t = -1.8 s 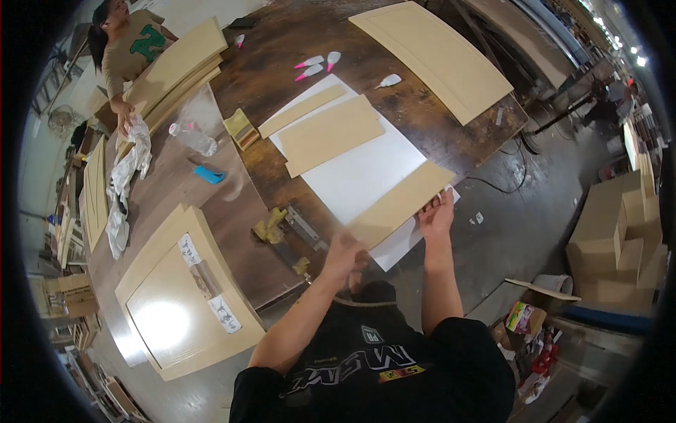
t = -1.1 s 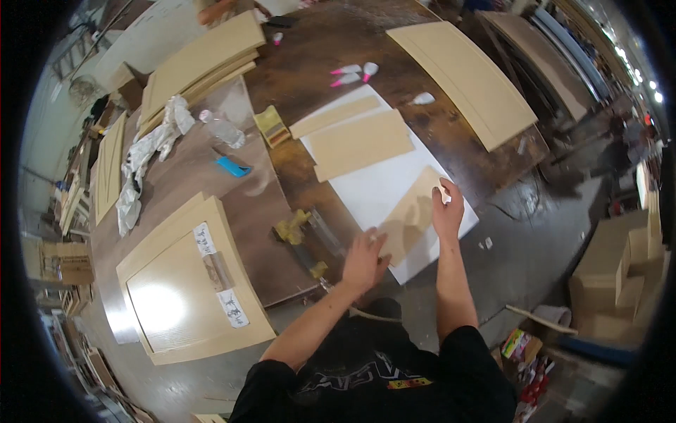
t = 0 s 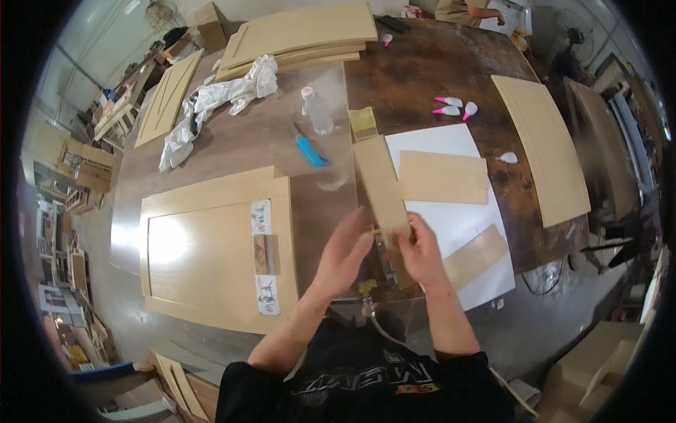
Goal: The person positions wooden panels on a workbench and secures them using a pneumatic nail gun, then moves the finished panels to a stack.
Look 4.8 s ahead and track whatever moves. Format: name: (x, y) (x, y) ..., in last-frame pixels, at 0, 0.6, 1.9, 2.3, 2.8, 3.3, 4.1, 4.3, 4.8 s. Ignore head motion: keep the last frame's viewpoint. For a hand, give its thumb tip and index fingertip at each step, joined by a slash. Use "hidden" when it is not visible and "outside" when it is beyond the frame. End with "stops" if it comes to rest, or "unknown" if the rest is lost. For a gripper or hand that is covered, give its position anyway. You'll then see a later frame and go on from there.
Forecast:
narrow wooden strip: (382, 190) (365, 211) (365, 196) stops
narrow wooden strip: (470, 252) (470, 252) (472, 266) (471, 282) (422, 282) (253, 312) (242, 263) (234, 269) (229, 269)
narrow wooden strip: (480, 265) (480, 265) (477, 276) (476, 291) (474, 277) (454, 285) stops
left hand: (362, 232)/(365, 218) (362, 283)/(366, 271) (436, 282)/(439, 262) (449, 292)/(449, 280) (400, 301)/(407, 277) (280, 331)/(272, 307) (260, 265)/(252, 250) (254, 266)/(245, 248) (256, 276)/(249, 255)
right hand: (394, 229)/(395, 214) (386, 245)/(389, 228) (456, 291)/(478, 287) (457, 303)/(466, 296) (473, 289)/(485, 280) (272, 292)/(267, 272) (265, 254)/(263, 237) (265, 252)/(262, 235) (263, 258)/(263, 239)

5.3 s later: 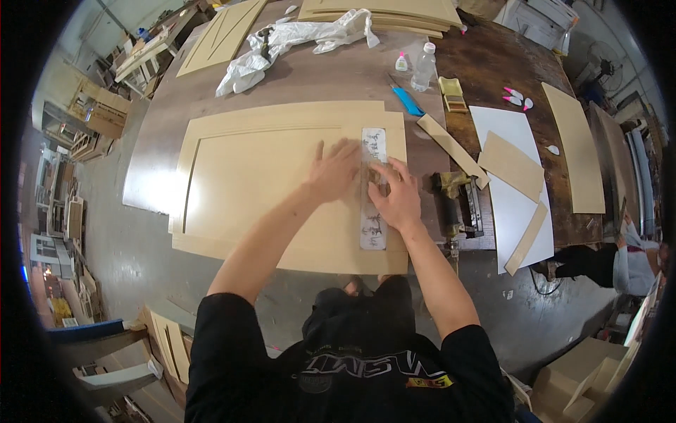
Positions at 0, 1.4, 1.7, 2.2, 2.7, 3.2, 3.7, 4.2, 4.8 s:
narrow wooden strip: (349, 188) (339, 184) (338, 186) (336, 183) (334, 180) (331, 182) (339, 184) (339, 184) hidden
white spacer jig with wooden handle: (374, 188) (375, 182) (375, 182) (375, 182) (375, 182) (375, 182) (375, 182) (420, 155) hidden
yellow pneumatic nail gun: (455, 201) (390, 135) (384, 130) (412, 183) (373, 233) (385, 225) (414, 199) stops
wooden door panel: (283, 190) (283, 190) (283, 190) (283, 190) (283, 190) (283, 190) (283, 190) (283, 190) (258, 178)
left hand: (353, 170)/(357, 148) (355, 163)/(340, 137) (356, 163)/(341, 137) (347, 222)/(341, 183) (342, 245)/(339, 198) (346, 241)/(340, 195) (342, 233)/(338, 198) (340, 236)/(339, 205) (235, 203)/(237, 194)
right hand: (372, 186)/(376, 166) (374, 128)/(378, 121) (364, 124)/(377, 128) (404, 195)/(399, 162) (369, 254)/(359, 221) (384, 249)/(373, 209) (414, 188)/(425, 165) (417, 167)/(429, 140) (417, 194)/(424, 159)

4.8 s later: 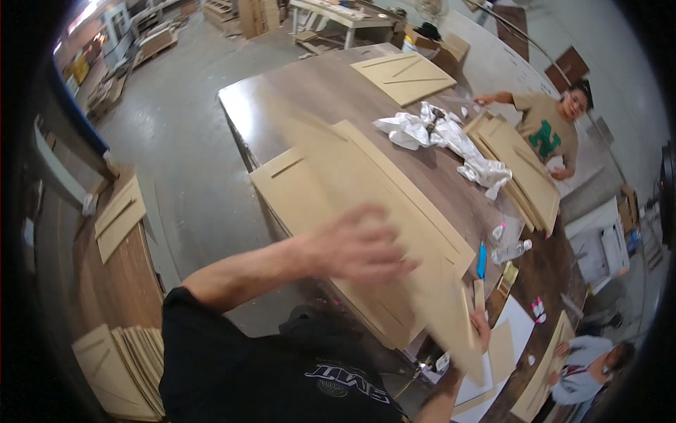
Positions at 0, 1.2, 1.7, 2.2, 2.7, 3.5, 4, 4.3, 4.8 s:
wooden door panel: (375, 233) (179, 321) (119, 374) (111, 384) (111, 384) hidden hidden hidden hidden
wooden door panel: (322, 206) (322, 206) (322, 206) (322, 206) (322, 206) (370, 233) (433, 196) (423, 200) (367, 248)
left hand: (387, 257)/(407, 261) (188, 395)/(193, 384) (156, 414)/(154, 408) (182, 403)/(181, 392) (255, 373)/(258, 356) (333, 301)/(352, 286) (362, 98)/(338, 78) (330, 101)/(331, 105) (320, 186)/(324, 172)
right hand: (453, 329)/(476, 313) (262, 267)/(255, 266) (117, 340)/(123, 342) (122, 365)/(127, 365) outside (422, 332)/(432, 322) (484, 312)/(485, 303) (482, 298)/(482, 296) (465, 334)/(475, 334)

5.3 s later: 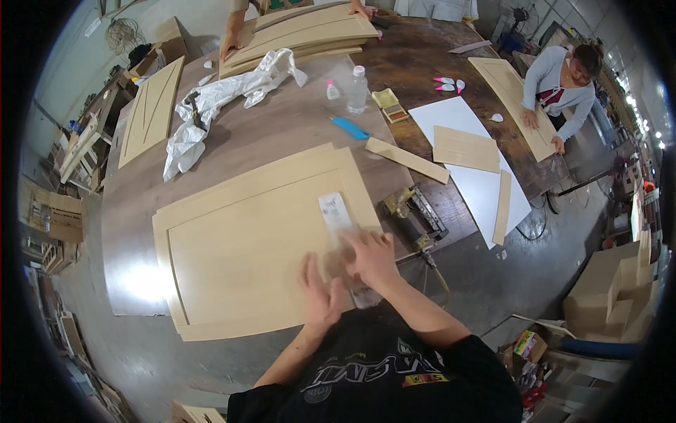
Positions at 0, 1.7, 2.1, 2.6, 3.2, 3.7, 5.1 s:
narrow wooden strip: (503, 207) (503, 207) (503, 207) (480, 206) (371, 273) (328, 242) (328, 236)
wide wooden slat set: (466, 149) (473, 154) (481, 163) stops
white spacer jig with wooden handle: (348, 249) (350, 220) stops
left hand: (340, 279)/(318, 256) (317, 267)/(305, 258) (315, 267)/(304, 260) (416, 271)/(410, 252) (376, 288)/(355, 268) (341, 248)/(314, 235) (331, 226)/(323, 206)
right hand: (346, 254)/(344, 230) (471, 178)/(472, 168) (479, 190)/(480, 181) (474, 232)/(476, 216) (360, 272)/(353, 251) (343, 219)/(342, 201) (361, 210)/(360, 192)

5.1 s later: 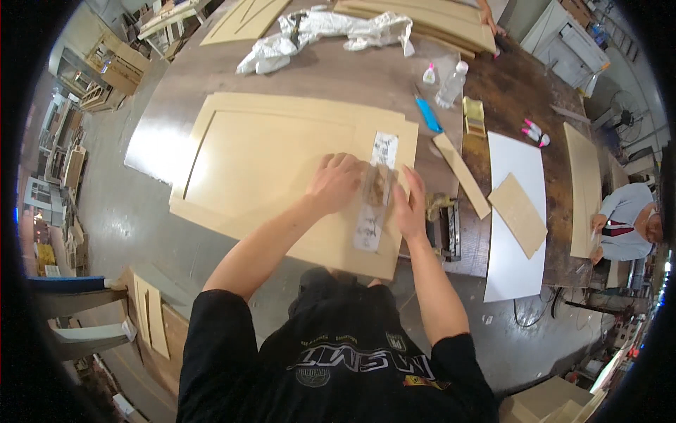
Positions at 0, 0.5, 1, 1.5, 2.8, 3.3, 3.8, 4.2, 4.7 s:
narrow wooden strip: (350, 188) (341, 180) (322, 175) (320, 178) (285, 179) (302, 192) (302, 192) hidden hidden
white spacer jig with wooden handle: (376, 187) (376, 187) (376, 187) (376, 187) (376, 187) (383, 188) (444, 197) (446, 208) (446, 208)
yellow pneumatic nail gun: (441, 223) (440, 209) (397, 143) (398, 145) (459, 230) (434, 230) stops
wooden door panel: (290, 177) (290, 177) (290, 177) (290, 177) (290, 177) (290, 177) (281, 170) (271, 112) (289, 149)
left hand: (358, 184)/(361, 163) (356, 167)/(357, 134) (359, 167)/(353, 131) (360, 169)/(355, 132) (334, 233)/(338, 198) (340, 233)/(346, 202) (302, 256)/(306, 236) (221, 172)/(179, 142) (245, 202)/(265, 198)
right hand: (393, 185)/(401, 169) (432, 217)/(452, 187) (379, 129)/(388, 137) (382, 134)/(385, 125) (440, 222)/(461, 203) (378, 188)/(394, 163) (443, 214)/(456, 196) (456, 201)/(460, 180) (425, 178)/(427, 156)

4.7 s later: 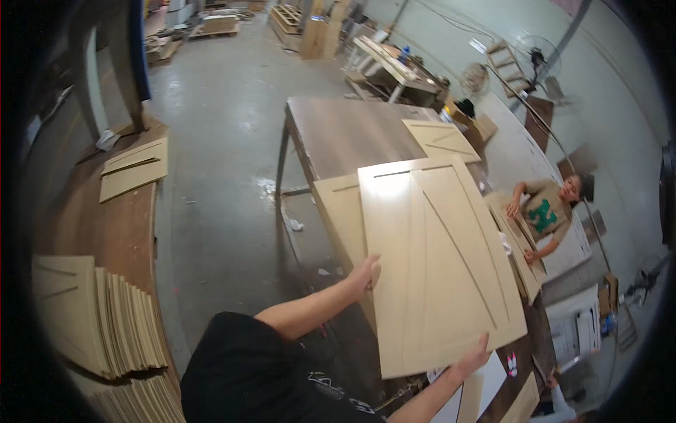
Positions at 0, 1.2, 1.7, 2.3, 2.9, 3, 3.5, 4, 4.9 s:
wooden door panel: (438, 264) (55, 316) (55, 316) (69, 305) hidden hidden hidden hidden hidden
wooden door panel: (343, 217) (343, 217) (343, 217) (343, 217) (405, 241) (411, 241) (481, 241) (422, 264) (463, 307)
left hand: (379, 255)/(382, 265) (87, 363)/(83, 355) (125, 315)/(113, 301) (101, 304)/(85, 295) (330, 245)/(348, 222) (333, 236)/(352, 225) (403, 107)/(393, 80) (374, 167)/(366, 167) (431, 382)/(434, 380)
right hand: (488, 332)/(489, 325) (88, 280)/(90, 286) (210, 290)/(210, 288) (324, 340)/(324, 334) (409, 342)/(426, 342) (405, 341)/(420, 344) (484, 353)/(487, 350) (451, 326)/(448, 332) (467, 407)/(475, 407)

